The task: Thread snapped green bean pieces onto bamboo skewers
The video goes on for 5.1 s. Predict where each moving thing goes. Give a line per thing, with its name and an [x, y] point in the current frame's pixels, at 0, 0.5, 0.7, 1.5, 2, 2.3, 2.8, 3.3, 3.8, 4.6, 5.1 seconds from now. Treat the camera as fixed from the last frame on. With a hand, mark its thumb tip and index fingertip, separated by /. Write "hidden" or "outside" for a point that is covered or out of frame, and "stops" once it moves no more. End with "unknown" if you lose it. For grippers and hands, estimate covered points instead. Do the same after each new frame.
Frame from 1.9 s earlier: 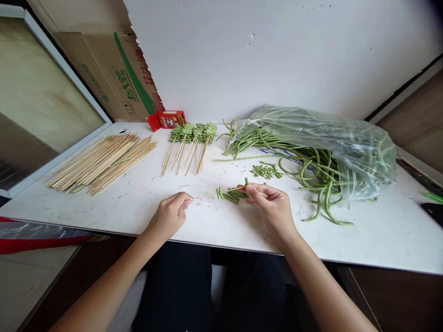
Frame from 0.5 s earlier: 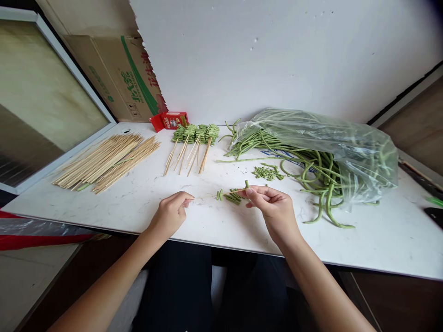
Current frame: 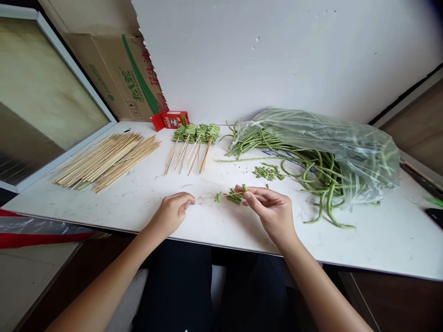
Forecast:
bamboo skewer with green bean pieces: [219, 196] [222, 192] [223, 192] [226, 193] [224, 195] [224, 196] [224, 197] [225, 197] [223, 199] [224, 202] [221, 183]
short green bean piece: [244, 190] [251, 185] [251, 183] [254, 183] [250, 185] [243, 191] [242, 191] [238, 193] [232, 196] [230, 198] [226, 181]
left hand: [177, 207]/[193, 207] [189, 199]/[196, 198] [189, 197]/[192, 200] [191, 199]/[193, 200] [179, 204]/[191, 207] [186, 203]/[193, 207] [181, 205]/[191, 209] [193, 204]/[199, 206] [185, 201]/[192, 207] [183, 205]/[195, 209] [186, 201]/[195, 199]
right hand: [244, 194]/[242, 189] [252, 190]/[250, 187] [252, 188]/[250, 186] [254, 186]/[253, 186] [250, 189]/[249, 188] [243, 193]/[241, 195] [242, 194]/[240, 196] [239, 196]/[238, 198] [234, 200]/[234, 199] stops

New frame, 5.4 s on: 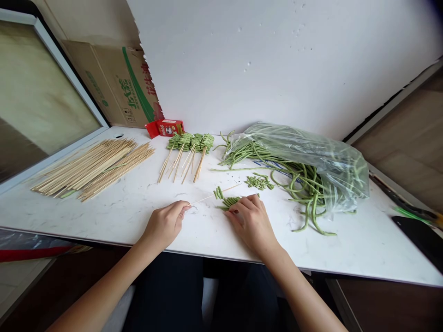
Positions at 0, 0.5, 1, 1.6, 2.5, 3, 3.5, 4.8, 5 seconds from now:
bamboo skewer with green bean pieces: [216, 194] [217, 195] [219, 199] [218, 200] [218, 201] [217, 201] stops
short green bean piece: [220, 192] [221, 193] [223, 199] [222, 199] [223, 200] [221, 200] [221, 202] stops
short green bean piece: hidden [239, 201] [248, 191] [247, 190] [247, 192] [245, 193] [244, 195] stops
left hand: [180, 210]/[189, 209] [177, 212]/[189, 208] [173, 214]/[188, 212] [173, 214]/[188, 212] [173, 214]/[187, 213] [172, 215]/[186, 213] [171, 215]/[186, 214] [171, 213]/[184, 215] [175, 212]/[184, 215]
right hand: [227, 211]/[229, 214] [241, 201]/[237, 205] [248, 194]/[244, 196] [249, 194]/[245, 195] [247, 194]/[245, 196] [245, 196]/[244, 199] [243, 199]/[243, 200] stops

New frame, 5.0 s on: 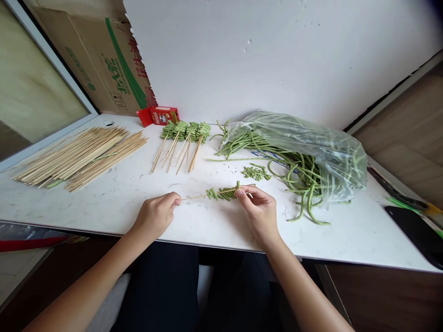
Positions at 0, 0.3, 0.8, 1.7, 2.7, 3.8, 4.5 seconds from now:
short green bean piece: [213, 194] [217, 189] [217, 189] [220, 189] [220, 190] [219, 192] [222, 190]
left hand: [169, 202]/[178, 205] [179, 198]/[182, 197] [174, 198]/[182, 201] [176, 199]/[181, 204] [166, 202]/[178, 204] stops
right hand: [236, 190]/[236, 191] [242, 185]/[239, 184] [243, 185]/[240, 186] [245, 184]/[242, 184] [243, 186]/[241, 185] [240, 188]/[239, 186] [244, 186]/[242, 184]

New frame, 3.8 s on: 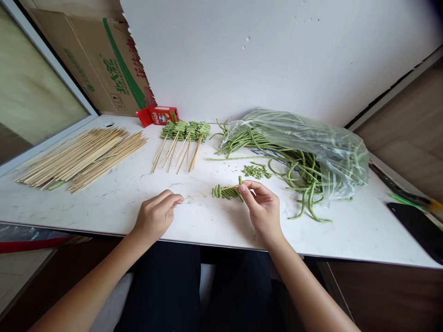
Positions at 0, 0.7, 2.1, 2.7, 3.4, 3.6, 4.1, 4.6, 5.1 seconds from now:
short green bean piece: [240, 182] [244, 180] [240, 182] [232, 189] [230, 187] [225, 180] [225, 180] [226, 186] [226, 187]
left hand: [166, 201]/[182, 203] [169, 200]/[182, 202] [180, 200]/[183, 201] [172, 202]/[182, 206] [176, 200]/[182, 202] stops
right hand: [241, 187]/[239, 185] [245, 185]/[243, 183] [241, 187]/[239, 186] [233, 194]/[232, 195] [234, 194]/[232, 190] [239, 190]/[240, 192] [247, 187]/[245, 186] [254, 184]/[250, 183] [252, 184]/[249, 184]

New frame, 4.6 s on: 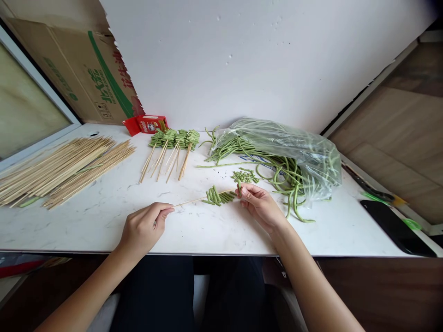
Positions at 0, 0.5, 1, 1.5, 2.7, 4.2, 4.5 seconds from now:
short green bean piece: [239, 186] [237, 186] [237, 187] [234, 188] [238, 183] [221, 196] [221, 200]
left hand: [167, 209]/[171, 209] [167, 209]/[170, 210] [165, 208]/[171, 211] [161, 209]/[168, 212] [168, 210]/[171, 212] [160, 216]/[170, 220] [160, 217]/[170, 221]
right hand: [241, 190]/[238, 189] [239, 190]/[237, 190] [238, 190]/[236, 192] [234, 192]/[234, 193] [238, 188]/[237, 186] [222, 200]/[222, 199] [221, 203]/[220, 202]

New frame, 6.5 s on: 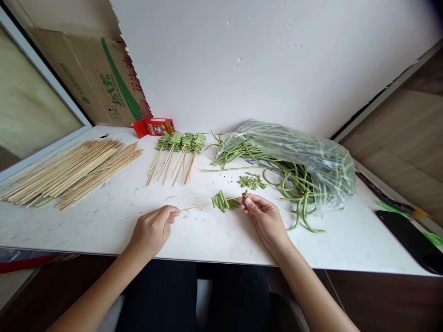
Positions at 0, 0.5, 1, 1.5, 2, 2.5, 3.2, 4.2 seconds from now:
left hand: [163, 217]/[176, 215] [162, 217]/[176, 216] [159, 220]/[174, 219] [159, 221]/[174, 219] [161, 218]/[174, 217] [176, 214]/[178, 217] [167, 217]/[175, 221] [176, 216]/[181, 219]

